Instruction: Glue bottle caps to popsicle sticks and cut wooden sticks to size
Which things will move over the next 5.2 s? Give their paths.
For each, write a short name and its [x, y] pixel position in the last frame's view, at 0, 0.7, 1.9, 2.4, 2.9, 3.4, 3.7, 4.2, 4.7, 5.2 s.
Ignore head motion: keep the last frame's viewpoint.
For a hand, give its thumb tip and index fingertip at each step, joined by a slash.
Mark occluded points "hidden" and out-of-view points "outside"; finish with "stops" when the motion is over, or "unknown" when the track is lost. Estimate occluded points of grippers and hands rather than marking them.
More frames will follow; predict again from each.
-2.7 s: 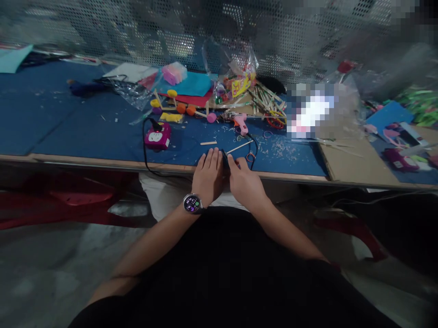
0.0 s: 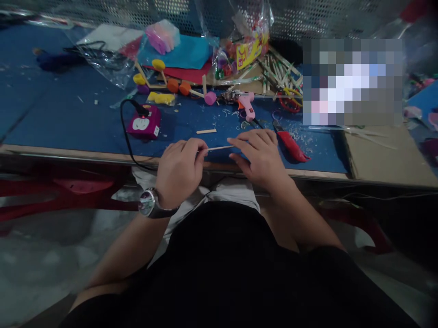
long thin wooden stick: [220, 148] [231, 154] [226, 126] [226, 127] [225, 130] [227, 128] [227, 126] [226, 125] [226, 124] [230, 118]
left hand: [204, 151]/[205, 152] [222, 158]/[219, 161] [220, 132]/[218, 134] [220, 133]/[217, 136] [220, 135]/[212, 142] [222, 134]/[219, 137] [221, 132]/[220, 136] [221, 131]/[218, 136] [222, 130]/[220, 133] [222, 119]/[224, 124]
right hand: [232, 153]/[227, 142] [237, 154]/[238, 157] [235, 128]/[231, 130] [234, 129]/[230, 132] [233, 133]/[227, 135] [236, 129]/[232, 132] [236, 128]/[231, 133] [232, 126]/[231, 131] [234, 126]/[229, 131] [233, 118]/[230, 121]

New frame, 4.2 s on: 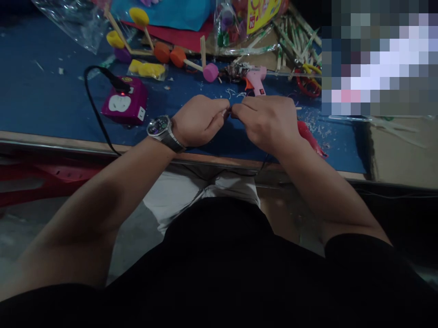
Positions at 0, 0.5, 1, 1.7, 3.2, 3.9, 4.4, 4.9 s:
long thin wooden stick: [230, 109] [230, 108] [236, 100] [234, 101] [234, 97] [224, 120] [218, 123] [223, 129]
short thin wooden stick: hidden hidden hidden hidden [207, 117] [189, 118] [201, 114] [208, 111]
left hand: [223, 117]/[220, 123] [225, 116]/[222, 119] [226, 102]/[228, 108] [226, 105]/[232, 108] [202, 114]/[204, 115] [187, 118]/[185, 122] [199, 113]/[199, 114] [198, 108]/[200, 114]
right hand: [239, 112]/[235, 117] [241, 111]/[233, 117] [240, 101]/[235, 104] [238, 103]/[234, 102] [245, 103]/[226, 91] [230, 120]/[225, 122] [233, 124]/[223, 126] [234, 130]/[226, 130]

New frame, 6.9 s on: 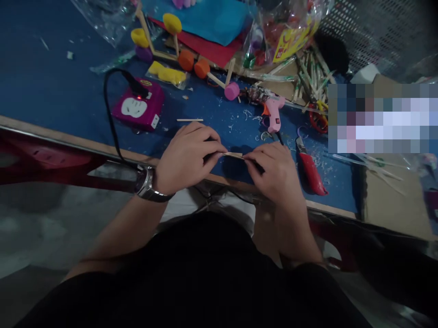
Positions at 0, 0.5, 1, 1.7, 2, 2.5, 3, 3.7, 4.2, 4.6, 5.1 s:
left hand: [222, 152]/[226, 153] [223, 156]/[227, 158] [223, 156]/[226, 156] [222, 156]/[225, 158] [221, 157]/[223, 157] [222, 155]/[222, 156] [219, 156]/[222, 156] [218, 155]/[222, 157] [215, 156]/[221, 158] [215, 156]/[222, 158] [208, 146]/[223, 152]
right hand: [247, 159]/[243, 160] [248, 159]/[243, 160] [253, 157]/[248, 159] [251, 164]/[242, 164] [255, 166]/[243, 165] [252, 167]/[244, 167] [253, 165]/[244, 168] [250, 167]/[242, 168] [251, 167]/[242, 169] [250, 167]/[238, 168] [251, 167]/[238, 169]

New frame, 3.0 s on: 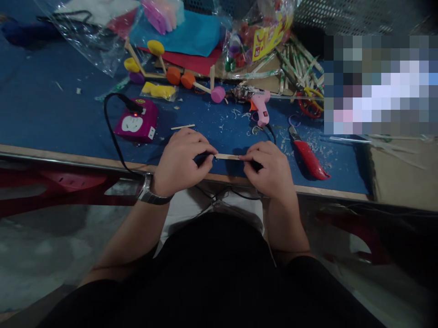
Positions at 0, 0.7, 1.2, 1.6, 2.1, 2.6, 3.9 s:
left hand: [213, 155]/[217, 155] [212, 154]/[217, 156] [210, 156]/[216, 157] [210, 156]/[217, 157] [200, 147]/[217, 151] [202, 148]/[216, 155] [205, 150]/[216, 155]
right hand: [247, 159]/[239, 163] [245, 162]/[238, 163] [246, 162]/[238, 165] [245, 162]/[234, 164] [245, 161]/[234, 164] [245, 162]/[233, 163] [238, 160]/[230, 161]

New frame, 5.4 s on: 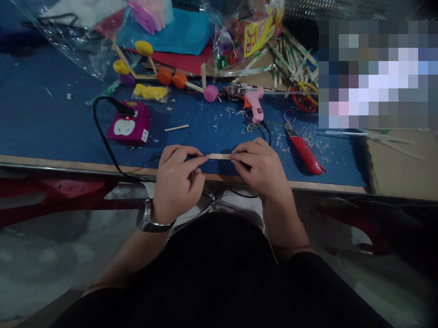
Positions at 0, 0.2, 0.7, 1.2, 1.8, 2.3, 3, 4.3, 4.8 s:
red utility knife: [305, 153] [305, 153] [305, 153] [305, 153] [305, 153] [305, 153] [305, 153] [289, 164] [275, 173]
flat popsicle stick piece: [220, 156] [220, 156] [221, 156] [221, 156] [220, 156] [220, 156] hidden [229, 156] [231, 157]
left hand: [199, 170]/[215, 157] [199, 169]/[214, 157] [199, 168]/[215, 157] [200, 167]/[214, 157] [200, 168]/[215, 157] [207, 177]/[212, 157] [229, 186]/[230, 158] [231, 185]/[233, 153] [232, 185]/[234, 155]
right hand: [233, 158]/[226, 161] [233, 158]/[225, 162] [233, 158]/[225, 160] [234, 159]/[224, 161] [233, 159]/[224, 160] [233, 158]/[226, 160] [234, 158]/[227, 158] [304, 172]/[297, 159] [292, 203]/[276, 165]

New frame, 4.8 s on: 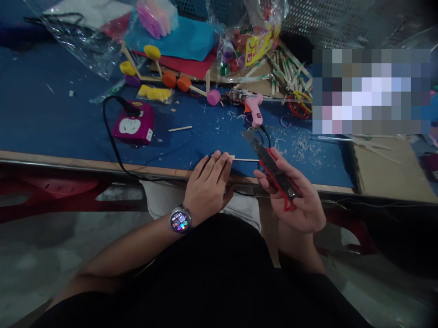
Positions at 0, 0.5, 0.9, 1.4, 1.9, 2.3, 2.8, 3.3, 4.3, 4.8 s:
red utility knife: [275, 172] [270, 172] [271, 183] [264, 194] [257, 193] [250, 197] [237, 199] [236, 200] [263, 192] [242, 199]
left hand: [232, 184]/[236, 155] [231, 185]/[237, 157] [230, 184]/[234, 158] [227, 184]/[234, 160] [227, 184]/[234, 160] [227, 182]/[236, 159] [226, 178]/[234, 160] stops
right hand: [291, 198]/[275, 165] [257, 183]/[262, 163] [253, 173]/[270, 166] [242, 182]/[253, 166] [243, 178]/[238, 174] [235, 183]/[229, 183] [228, 189]/[221, 191] [227, 189]/[223, 195] [242, 178]/[242, 187] [230, 185]/[227, 193]

